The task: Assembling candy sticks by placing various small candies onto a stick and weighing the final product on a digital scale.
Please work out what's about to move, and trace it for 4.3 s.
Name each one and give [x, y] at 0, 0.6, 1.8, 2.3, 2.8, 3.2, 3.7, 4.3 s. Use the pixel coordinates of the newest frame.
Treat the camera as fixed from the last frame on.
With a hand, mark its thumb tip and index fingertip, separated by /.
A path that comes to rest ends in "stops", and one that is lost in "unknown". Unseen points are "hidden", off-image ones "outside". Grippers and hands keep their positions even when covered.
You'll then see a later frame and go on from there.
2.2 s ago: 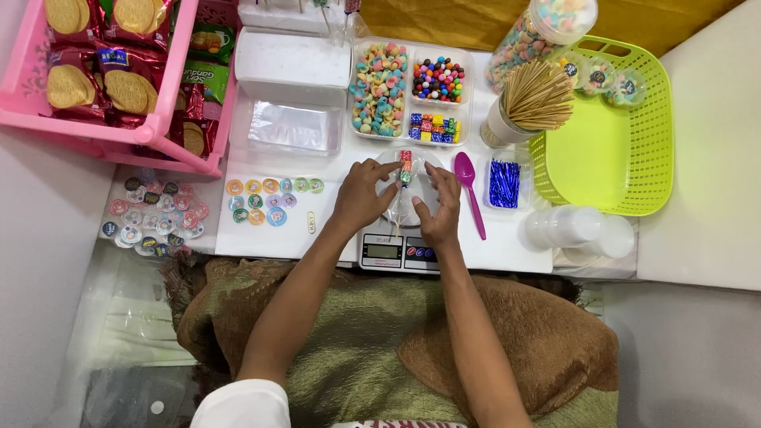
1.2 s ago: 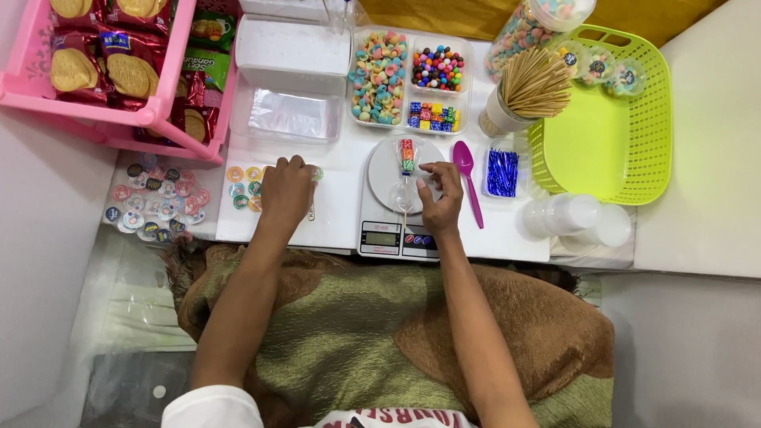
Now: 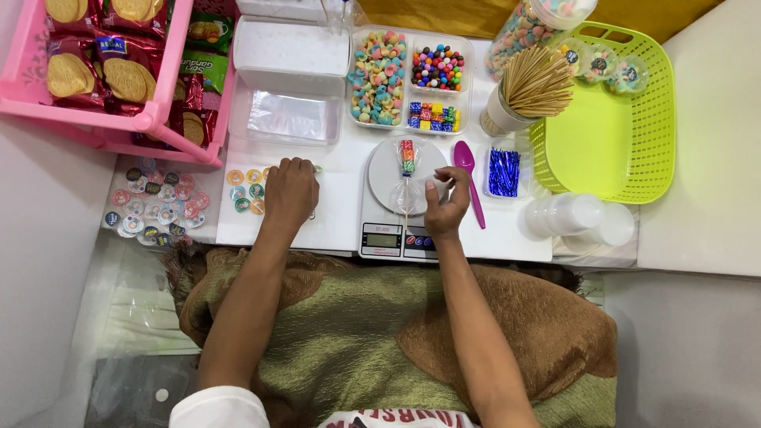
round green sticker: hidden hidden [317, 167] [338, 161] [408, 155] [420, 152] [413, 161] [413, 167]
left hand: [306, 178]/[306, 173] [309, 177]/[309, 176] [310, 174]/[311, 170] [335, 171]/[333, 168] [389, 173]/[388, 159] [398, 161]/[388, 146] [404, 168]/[380, 133] [412, 172]/[410, 158]
right hand: [431, 178]/[436, 174] [310, 234]/[316, 204] [309, 231]/[316, 203] [349, 179]/[350, 177] [416, 145]/[410, 151] [424, 146]/[421, 148] [421, 155]/[415, 161] [424, 161]/[423, 167]

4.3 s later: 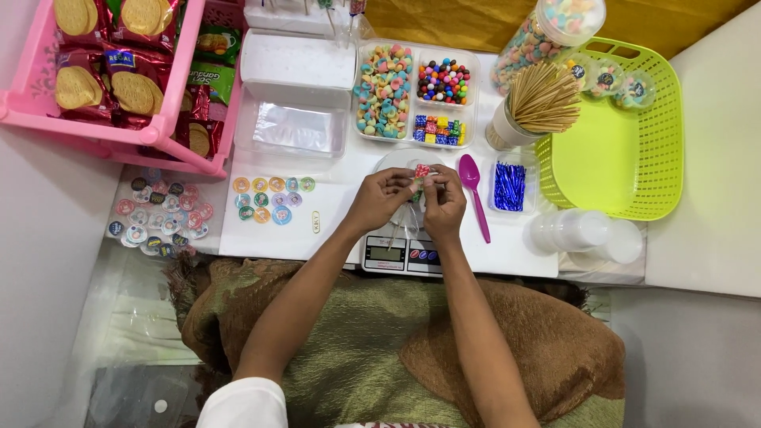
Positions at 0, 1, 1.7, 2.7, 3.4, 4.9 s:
right hand: [430, 176]/[428, 182] [420, 179]/[423, 184] [425, 181]/[448, 169] [427, 186]/[449, 161] [433, 183]/[443, 164] [426, 184]/[443, 161]

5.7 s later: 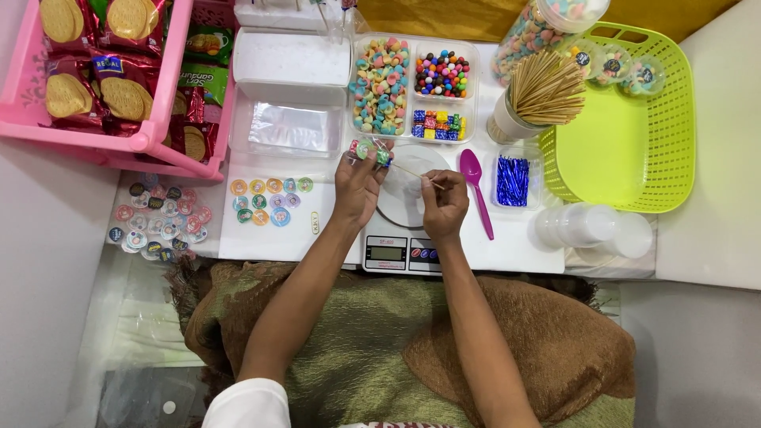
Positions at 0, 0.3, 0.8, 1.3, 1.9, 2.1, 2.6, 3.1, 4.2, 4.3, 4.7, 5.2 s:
wrapped candy skewer: [383, 159] [392, 167] [384, 160] [395, 166] [399, 168] [399, 168] [403, 168] [402, 169] [386, 157] stops
round green sticker: [366, 149] [376, 157] [365, 153] [377, 162] [381, 164] [381, 165] [385, 166] [381, 164] [368, 147] stops
left hand: [375, 150]/[366, 149] [396, 162]/[382, 148] [387, 155]/[376, 150] [400, 162]/[387, 155] [408, 165]/[393, 156] [409, 166]/[394, 155] [408, 168]/[394, 159] [406, 166]/[393, 156] [385, 148]/[378, 151] [383, 147]/[376, 151] [379, 145]/[376, 155] [385, 150]/[379, 160]
right hand: [427, 178]/[436, 179] [426, 180]/[422, 172] [424, 184]/[421, 174] [415, 177]/[414, 173] [408, 182]/[415, 180] [412, 180]/[422, 185] [433, 177]/[424, 178] [419, 186]/[422, 172] [448, 185]/[430, 199] [449, 185]/[430, 197] [438, 184]/[439, 174] [447, 192]/[435, 175]

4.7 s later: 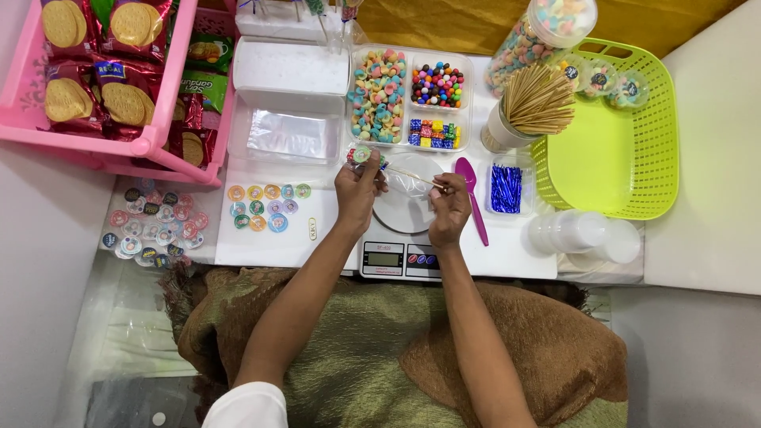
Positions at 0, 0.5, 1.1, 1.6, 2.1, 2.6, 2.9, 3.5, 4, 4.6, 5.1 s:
wrapped candy skewer: [380, 164] [382, 167] [383, 169] [385, 169] [394, 172] [397, 174] [395, 173] [396, 173] [395, 196] [410, 206] [413, 214]
round green sticker: [361, 155] [367, 155] [368, 156] [369, 156] [378, 161] [382, 163] [378, 162] [378, 163] [400, 176] [412, 191] [418, 201]
left hand: [378, 152]/[374, 162] [384, 157]/[377, 167] [384, 157]/[376, 166] [387, 156]/[380, 165] [397, 163]/[390, 166] [402, 167]/[393, 171] [395, 165]/[389, 169] [396, 163]/[389, 166] [409, 180]/[406, 194] [414, 192]/[415, 198] [414, 189]/[419, 197]
right hand: [434, 190]/[436, 181] [444, 198]/[432, 181] [433, 199]/[421, 182] [421, 193]/[420, 188] [401, 194]/[420, 173] [404, 192]/[424, 174] [411, 192]/[418, 190] [415, 189]/[414, 184] [441, 191]/[433, 178] [420, 188]/[424, 190] [436, 185]/[430, 195]

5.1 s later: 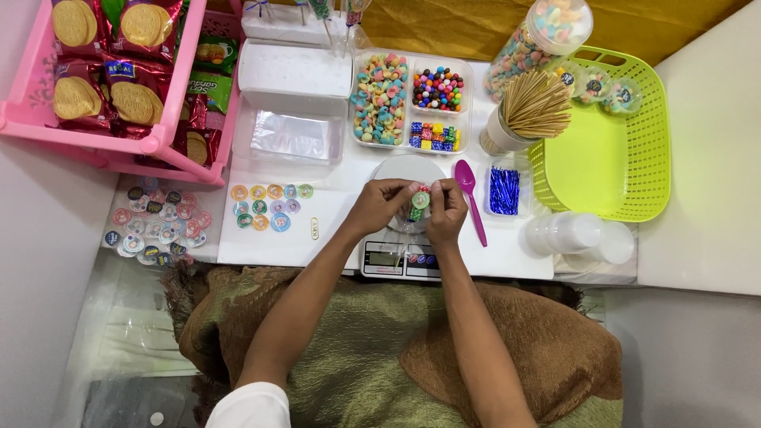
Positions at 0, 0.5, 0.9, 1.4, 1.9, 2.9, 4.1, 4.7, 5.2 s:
wrapped candy skewer: [415, 213] [413, 214] [416, 210] [415, 204] [417, 202] [390, 162] [389, 161] [395, 164] [390, 173]
round green sticker: [420, 200] [418, 201] [421, 196] [418, 190] [420, 187] [374, 149] [372, 148] [379, 152] [395, 153]
left hand: [416, 188]/[421, 196] [410, 183]/[418, 194] [415, 185]/[418, 191] [418, 192]/[415, 179] [419, 194]/[416, 176] [381, 156]/[370, 150] [376, 154]/[363, 149] [385, 158]/[369, 149] [392, 161]/[387, 143]
right hand: [437, 185]/[431, 195] [437, 183]/[430, 195] [443, 183]/[436, 194] [430, 184]/[431, 190] [424, 187]/[431, 186] [423, 187]/[431, 191] [409, 190]/[420, 179] [402, 191]/[419, 174] [434, 184]/[426, 184]

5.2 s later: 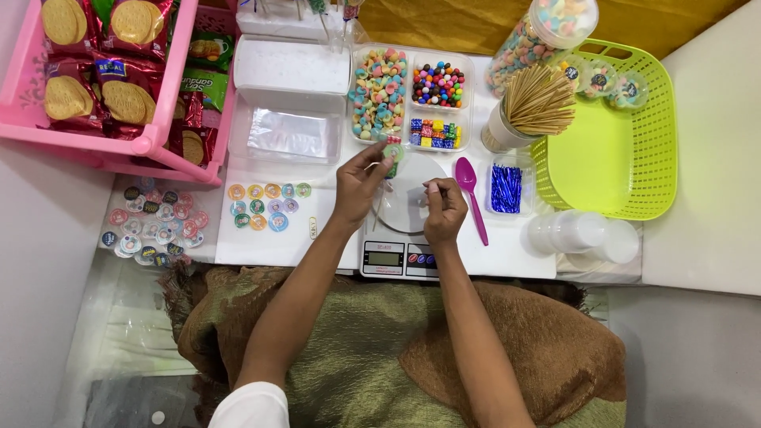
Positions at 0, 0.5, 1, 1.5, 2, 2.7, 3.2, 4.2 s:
wrapped candy skewer: [389, 172] [417, 203] [416, 203] [418, 194] [411, 193] [411, 194] [406, 184] [417, 174]
round green sticker: [394, 152] [421, 189] [420, 188] [419, 180] [414, 177] [415, 180] [408, 167] [421, 149]
left hand: [390, 160]/[386, 142] [420, 197]/[416, 179] [417, 188]/[415, 180] [417, 192]/[416, 178] [411, 184]/[410, 172] [414, 192]/[411, 179] [409, 177]/[401, 168] [415, 184]/[411, 177]
right hand: [434, 183]/[425, 183] [431, 186]/[429, 184] [430, 182]/[425, 186] [430, 181]/[428, 180] [430, 188]/[433, 174] [426, 183]/[424, 176] [419, 174]/[414, 177] [435, 159]/[426, 154]

